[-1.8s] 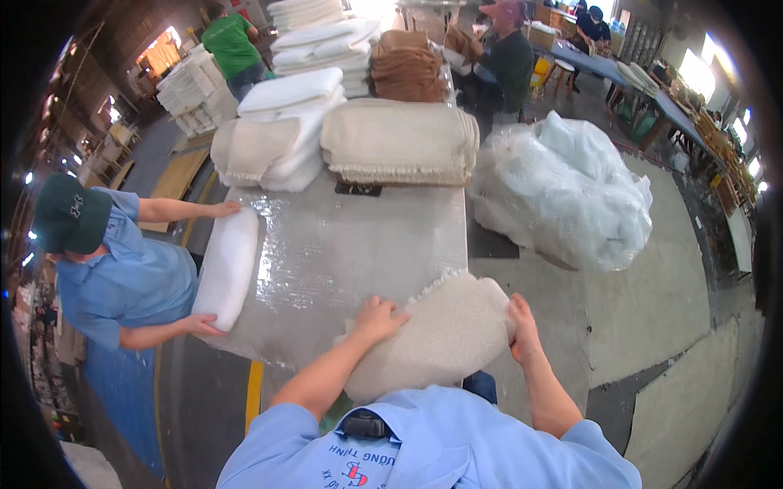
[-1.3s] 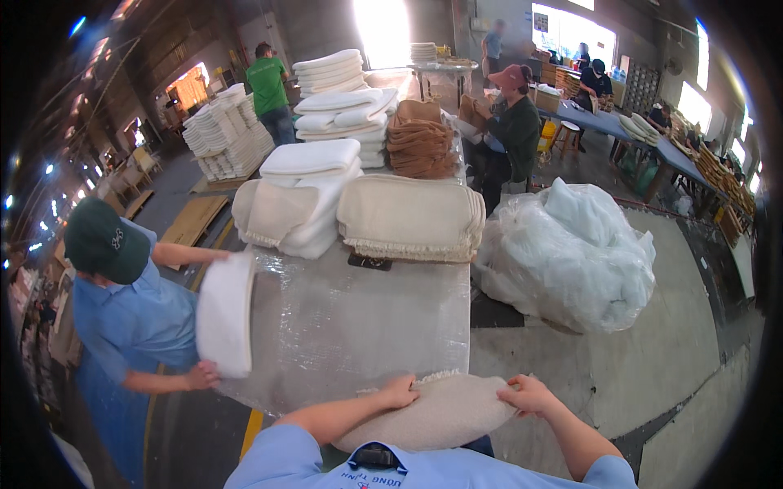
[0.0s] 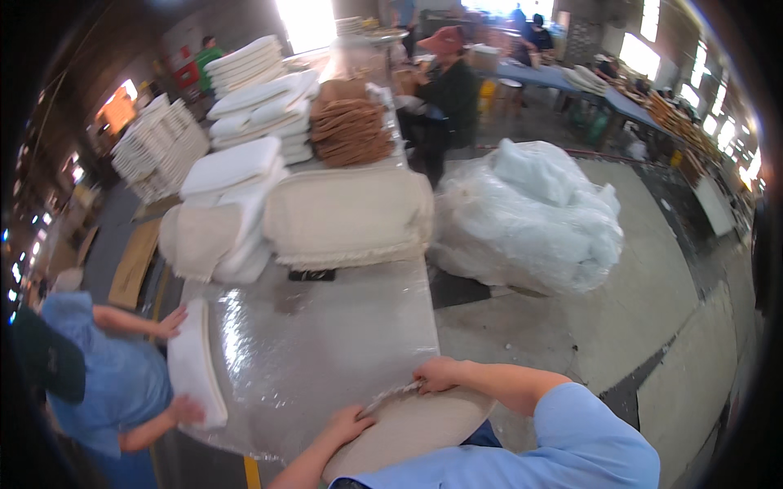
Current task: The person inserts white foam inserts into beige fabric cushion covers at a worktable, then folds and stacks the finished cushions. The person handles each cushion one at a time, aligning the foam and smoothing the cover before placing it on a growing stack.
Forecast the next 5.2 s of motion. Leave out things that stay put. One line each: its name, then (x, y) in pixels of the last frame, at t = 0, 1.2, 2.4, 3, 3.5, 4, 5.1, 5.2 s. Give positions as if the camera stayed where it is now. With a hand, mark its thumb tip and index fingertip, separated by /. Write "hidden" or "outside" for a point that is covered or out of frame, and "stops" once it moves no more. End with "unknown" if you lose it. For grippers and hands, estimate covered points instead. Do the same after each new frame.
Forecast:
beige fabric cushion with white foam insert: (410, 430) (420, 426) (409, 430) (407, 422) (397, 420) (412, 438) (410, 444) (410, 444)
left hand: (378, 413)/(368, 412) (354, 456)/(345, 456) (312, 447)/(328, 447) (319, 440)/(331, 439) (369, 421)/(356, 408) (381, 416)/(373, 418) (354, 423)/(350, 422) (354, 423)/(350, 422)
right hand: (419, 385)/(417, 380) (455, 409)/(484, 397) (497, 367)/(464, 381) (480, 357)/(459, 373) (436, 380)/(430, 360) (411, 397)/(410, 396) (403, 400)/(399, 394) (403, 400)/(399, 394)

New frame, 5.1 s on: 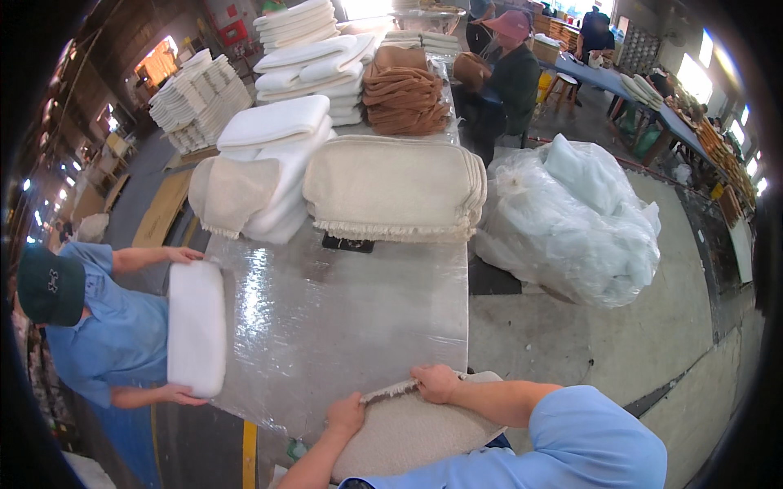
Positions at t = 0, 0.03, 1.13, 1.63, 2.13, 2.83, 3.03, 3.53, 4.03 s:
beige fabric cushion with white foam insert: (416, 430) (416, 430) (428, 419) (436, 419) (415, 414) (426, 357) (428, 353) (425, 363) (421, 350)
left hand: (364, 401)/(359, 398) (363, 400)/(359, 398) (362, 435)/(345, 433) (362, 439)/(350, 438) (325, 402)/(337, 402) (339, 267)/(366, 273) (345, 275)/(371, 276) (351, 294)/(375, 293) (351, 286)/(374, 274)
right hand: (418, 384)/(415, 377) (418, 384)/(415, 377) (462, 385)/(479, 373) (464, 384)/(476, 374) (477, 383)/(475, 392) (478, 390)/(462, 403) (475, 397)/(461, 407) (480, 401)/(463, 407) (469, 393)/(450, 405)

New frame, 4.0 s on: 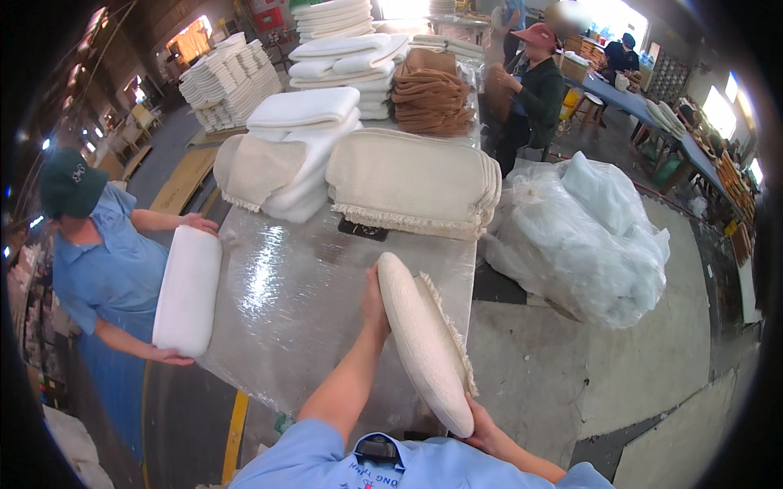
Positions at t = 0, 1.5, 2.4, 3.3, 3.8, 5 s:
beige fabric cushion with white foam insert: (426, 342) (433, 339) (431, 338) (461, 305) (465, 368) (418, 329)
left hand: (368, 271)/(390, 263) (400, 298)/(409, 288) (395, 271)/(406, 263) (446, 247)/(459, 218) (438, 426)/(449, 348) (409, 305)/(433, 319)
right hand: (465, 392)/(445, 402) (440, 292)/(432, 285) (439, 264)/(427, 256) (508, 257)/(512, 213) (526, 343)/(563, 269) (419, 322)/(438, 311)

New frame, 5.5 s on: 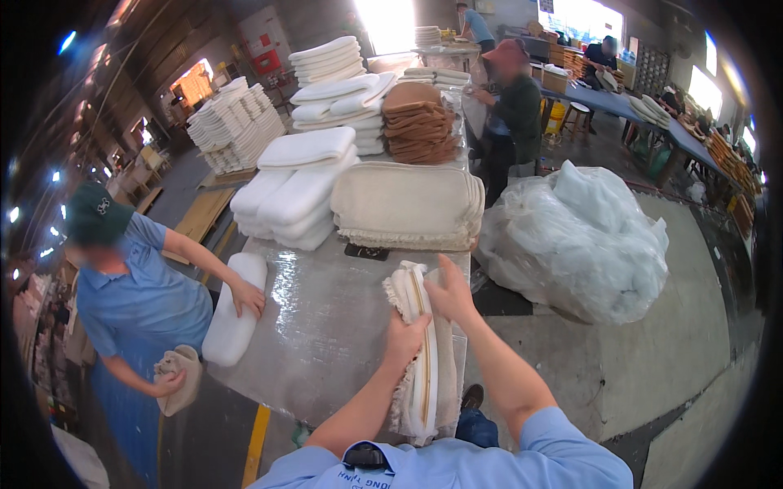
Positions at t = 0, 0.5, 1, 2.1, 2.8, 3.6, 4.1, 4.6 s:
beige fabric cushion with white foam insert: (422, 352) (426, 355) (424, 345) (421, 321) (421, 319) (427, 323) (431, 332) (422, 326)
left hand: (419, 310)/(414, 300) (413, 303)/(411, 295) (397, 277)/(399, 270) (381, 257)/(408, 254) (416, 270)/(411, 267) (417, 245)/(433, 263) (410, 284)/(430, 293) (401, 242)/(419, 241)
right hand: (427, 280)/(442, 257) (409, 271)/(410, 264) (411, 263)/(409, 268) (432, 244)/(416, 244) (418, 267)/(412, 261) (423, 278)/(422, 281) (432, 280)/(430, 285) (444, 263)/(427, 263)

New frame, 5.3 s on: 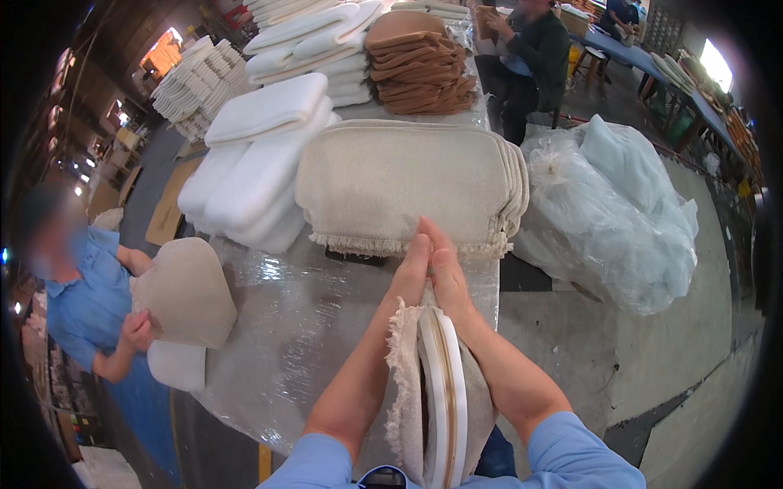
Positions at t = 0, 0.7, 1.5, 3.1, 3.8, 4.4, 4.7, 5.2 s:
beige fabric cushion with white foam insert: (438, 385) (430, 387) (434, 386) (445, 368) (441, 374) (447, 392) (412, 383) (441, 408)
small white foam scrap: hidden hidden (471, 355) (461, 197) (453, 270) (447, 295) (542, 374) (546, 319)
left hand: (416, 232)/(426, 232) (425, 256)/(438, 250) (446, 257)/(458, 255) (419, 222)/(442, 219) (405, 241)/(440, 234) (433, 262)/(449, 267) (311, 304)/(322, 313) (376, 477)/(347, 453)
right hand: (446, 249)/(420, 223) (442, 311)/(443, 303) (477, 361)/(483, 357) (463, 208)/(454, 220) (455, 269)/(439, 256) (446, 301)/(435, 289) (546, 371)/(542, 349) (540, 320)/(528, 308)

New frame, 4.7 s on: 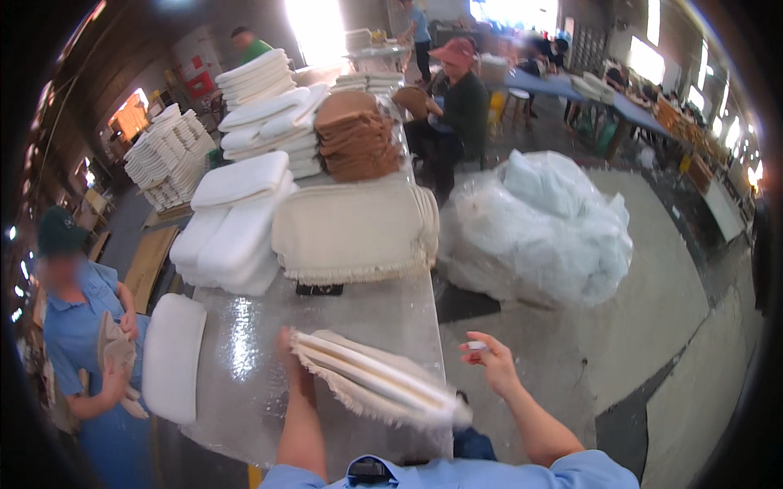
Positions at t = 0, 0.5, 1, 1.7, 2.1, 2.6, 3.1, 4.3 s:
beige fabric cushion with white foam insert: (373, 381) (398, 389) (413, 396) (419, 391) (420, 387) (410, 376) (416, 382) (411, 389)
small white foam scrap: (475, 346) (467, 307) hidden hidden hidden hidden hidden (380, 295)
left hand: (283, 325)/(293, 333) (360, 465)/(329, 446) (378, 443)/(364, 414) (416, 304)/(420, 296) (414, 317)/(416, 315) (415, 280)/(423, 296) (423, 282)/(430, 290) (428, 297)/(430, 296)
right hand: (476, 342)/(468, 328) (461, 308)/(450, 302) (439, 314)/(430, 307) (422, 305)/(427, 320) (419, 328)/(425, 331) (426, 307)/(432, 310) (411, 308)/(425, 307) (383, 305)/(387, 292)

